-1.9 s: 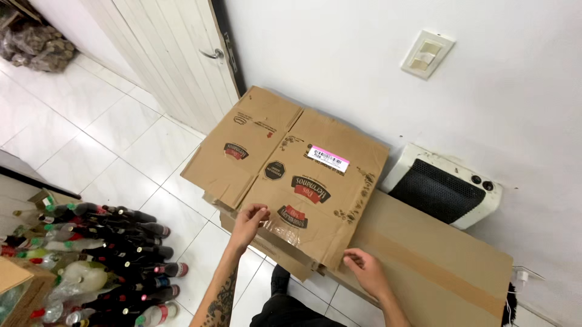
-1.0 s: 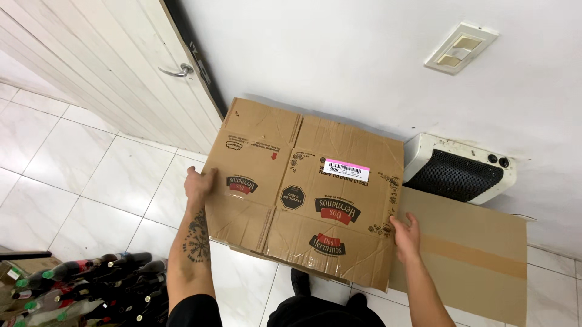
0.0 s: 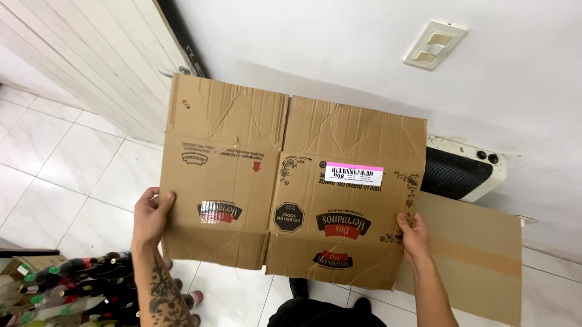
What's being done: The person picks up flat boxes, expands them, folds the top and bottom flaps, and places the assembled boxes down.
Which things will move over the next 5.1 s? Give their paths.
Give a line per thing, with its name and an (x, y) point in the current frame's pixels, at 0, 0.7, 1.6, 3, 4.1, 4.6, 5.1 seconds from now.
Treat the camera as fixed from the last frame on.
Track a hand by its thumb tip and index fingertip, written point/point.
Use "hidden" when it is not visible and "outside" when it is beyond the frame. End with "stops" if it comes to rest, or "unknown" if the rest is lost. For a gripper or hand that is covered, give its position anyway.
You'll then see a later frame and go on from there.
brown Dos Hermanos cardboard box: (291, 182) (494, 278) (513, 241) outside outside (576, 261) (561, 256)
left hand: (174, 194)/(173, 190) (373, 244)/(368, 228) (384, 181)/(381, 162) (491, 178)/(475, 145) (473, 173)/(497, 156) (520, 185)/(512, 166) (510, 186)/(549, 169)
right hand: (394, 206)/(410, 209) (575, 308)/(572, 290) outside outside outside (562, 239)/outside (555, 229)/(566, 201)

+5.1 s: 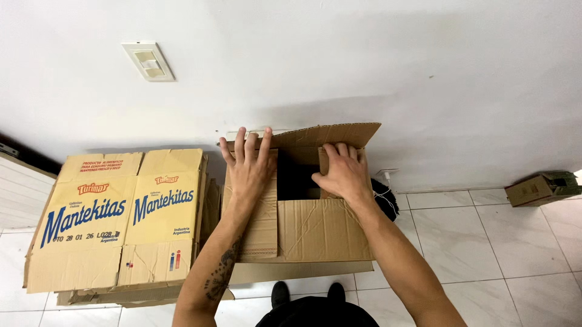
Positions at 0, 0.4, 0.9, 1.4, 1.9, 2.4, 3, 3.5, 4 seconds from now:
brown Dos Hermanos cardboard box: (298, 198) (306, 204) (311, 209) (312, 208) (311, 210) (315, 205) (309, 206) (312, 215) (294, 197)
left hand: (267, 154)/(270, 130) (276, 165)/(276, 163) (308, 179)/(300, 165) (330, 191)/(316, 143) (328, 191)/(322, 148) (302, 212)/(287, 173) (264, 199)/(249, 186) (243, 216)/(229, 189) (173, 241)/(203, 223)
right hand: (318, 175)/(326, 148) (359, 157)/(368, 161) (410, 145)/(401, 162) (416, 141)/(408, 159) (369, 139)/(367, 147) (336, 171)/(350, 142) (368, 204)/(372, 201) (391, 204)/(376, 194) (417, 216)/(380, 200)

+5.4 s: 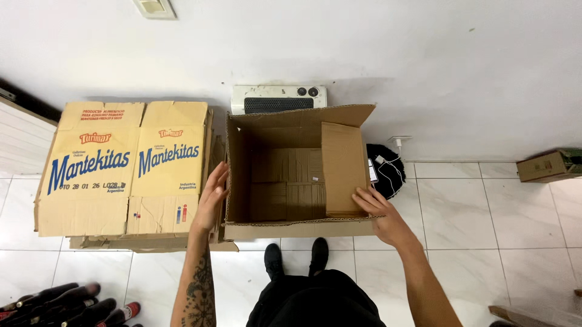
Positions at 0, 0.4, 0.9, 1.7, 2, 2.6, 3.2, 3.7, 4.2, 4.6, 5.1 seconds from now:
brown Dos Hermanos cardboard box: (300, 173) (300, 174) (301, 167) (304, 164) (304, 166) (310, 178) (306, 184) (307, 192) (303, 197) (301, 195) (299, 188)
left hand: (223, 187)/(222, 163) (233, 197)/(226, 152) (267, 195)/(246, 155) (259, 197)/(251, 160) (302, 175)/(286, 160) (278, 142)/(277, 148) (308, 160)/(317, 148) (345, 172)/(343, 140) (305, 161)/(311, 145) (254, 193)/(234, 192) (242, 176)/(235, 170)
right hand: (375, 216)/(353, 194) (349, 200)/(358, 184) (309, 149)/(345, 114) (318, 151)/(341, 110) (317, 153)/(342, 120) (351, 161)/(369, 136) (349, 168)/(373, 139) (353, 172)/(371, 141) (327, 178)/(335, 151) (324, 177)/(344, 147) (354, 176)/(352, 170)

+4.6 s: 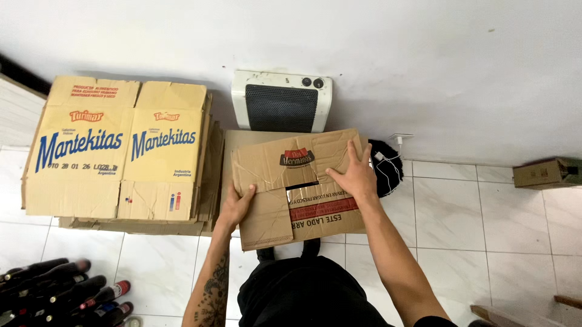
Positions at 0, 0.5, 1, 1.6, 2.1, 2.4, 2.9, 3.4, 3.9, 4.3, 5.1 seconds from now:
brown Dos Hermanos cardboard box: (300, 188) (298, 181) (297, 181) (298, 181) (297, 184) (293, 185) (299, 189) (306, 218) (284, 245) (276, 266) (346, 295)
left hand: (252, 183)/(231, 180) (240, 165)/(233, 158) (242, 163)/(238, 160) (240, 167)/(234, 166) (237, 170)/(231, 169) (237, 191)/(229, 185) (255, 217)/(237, 193) (267, 267)/(237, 230) (244, 305)/(210, 266) (230, 320)/(201, 278) outside/(261, 282)
right hand: (325, 172)/(348, 142) (355, 173)/(353, 166) (351, 171)/(352, 166) (345, 178)/(353, 174) (351, 184)/(366, 186) (345, 201)/(362, 203) (346, 213)/(361, 207) (365, 243)/(375, 222) (344, 261)/(354, 240) (333, 291)/(345, 272) outside/(412, 322)

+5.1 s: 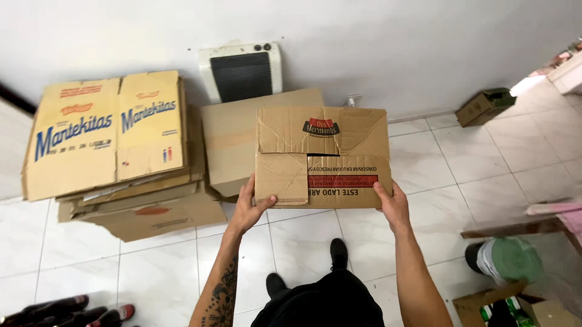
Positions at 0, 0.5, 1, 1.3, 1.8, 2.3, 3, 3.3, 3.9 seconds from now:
brown Dos Hermanos cardboard box: (323, 157) (414, 141) (441, 118) (442, 93) (462, 79) (499, 67) (468, 105) (458, 112) (450, 111)
left hand: (279, 195)/(255, 170) (362, 169)/(342, 146) (403, 143)/(382, 131) (401, 121)/(383, 114) (428, 103)/(409, 106) (474, 78)/(445, 84) (447, 115)/(431, 114) (446, 121)/(430, 119) (441, 126)/(423, 124)
right hand: (372, 180)/(383, 176) (464, 172)/(471, 176) (487, 137)/(497, 145) (481, 103)/(492, 116) (506, 78)/(509, 92) (542, 66)/(545, 79) (506, 112)/(506, 115) (489, 121)/(488, 122) (472, 121)/(477, 119)

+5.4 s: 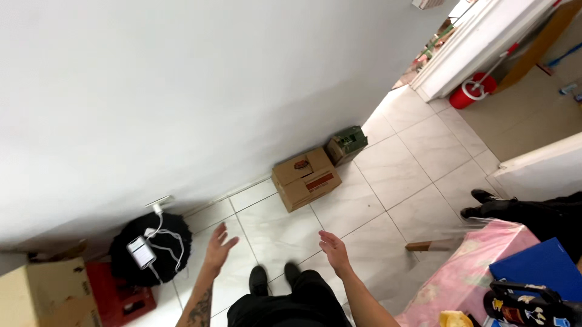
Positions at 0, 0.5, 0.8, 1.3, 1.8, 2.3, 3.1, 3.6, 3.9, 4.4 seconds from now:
left hand: (239, 238)/(224, 223) outside/(145, 320) outside outside outside outside outside outside outside outside
right hand: (320, 242)/(318, 232) (263, 270)/(254, 262) outside outside outside outside outside outside outside outside

